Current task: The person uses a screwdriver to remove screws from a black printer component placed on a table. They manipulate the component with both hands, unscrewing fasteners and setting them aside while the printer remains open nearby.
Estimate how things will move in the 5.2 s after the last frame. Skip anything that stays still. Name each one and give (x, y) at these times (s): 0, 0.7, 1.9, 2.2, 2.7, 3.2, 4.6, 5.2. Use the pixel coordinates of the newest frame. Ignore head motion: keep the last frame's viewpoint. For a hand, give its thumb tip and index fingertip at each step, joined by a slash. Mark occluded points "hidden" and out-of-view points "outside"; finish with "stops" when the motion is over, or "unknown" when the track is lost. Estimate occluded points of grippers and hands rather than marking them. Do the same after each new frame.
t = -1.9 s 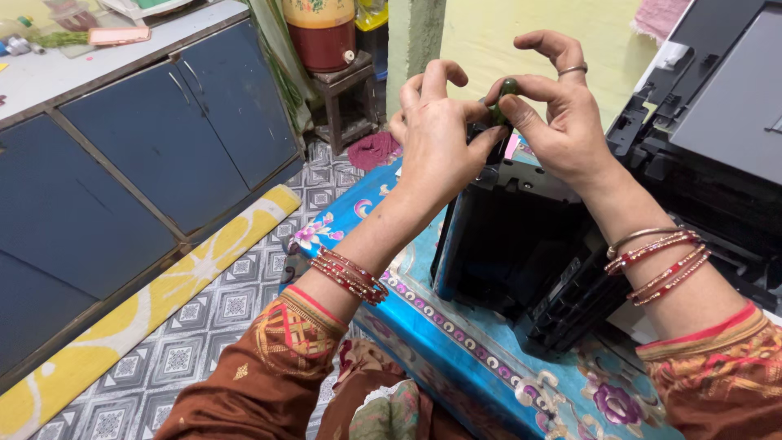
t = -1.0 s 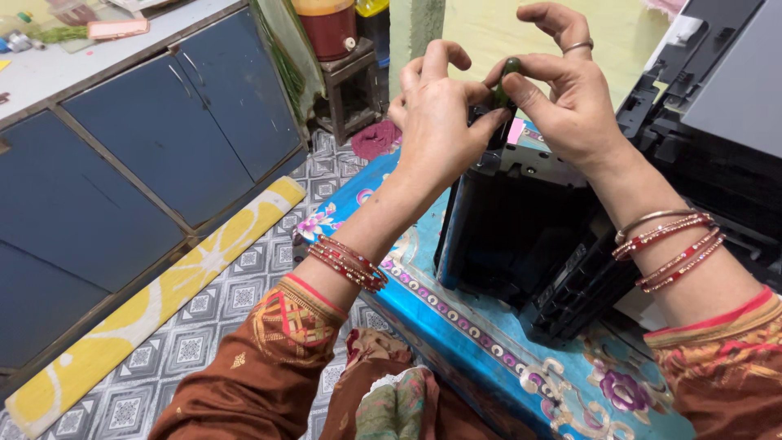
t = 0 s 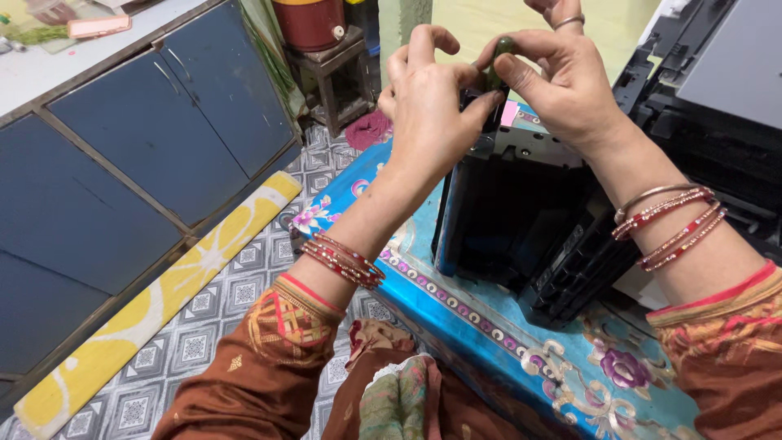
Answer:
left hand: (496, 104)/(483, 89) (497, 102)/(490, 84) (481, 98)/(475, 81) (486, 94)/(474, 84) (492, 99)/(481, 88) (496, 93)/(482, 89) stops
right hand: (490, 68)/(483, 66) (488, 69)/(489, 64) (488, 54)/(481, 55) (491, 53)/(485, 53) stops

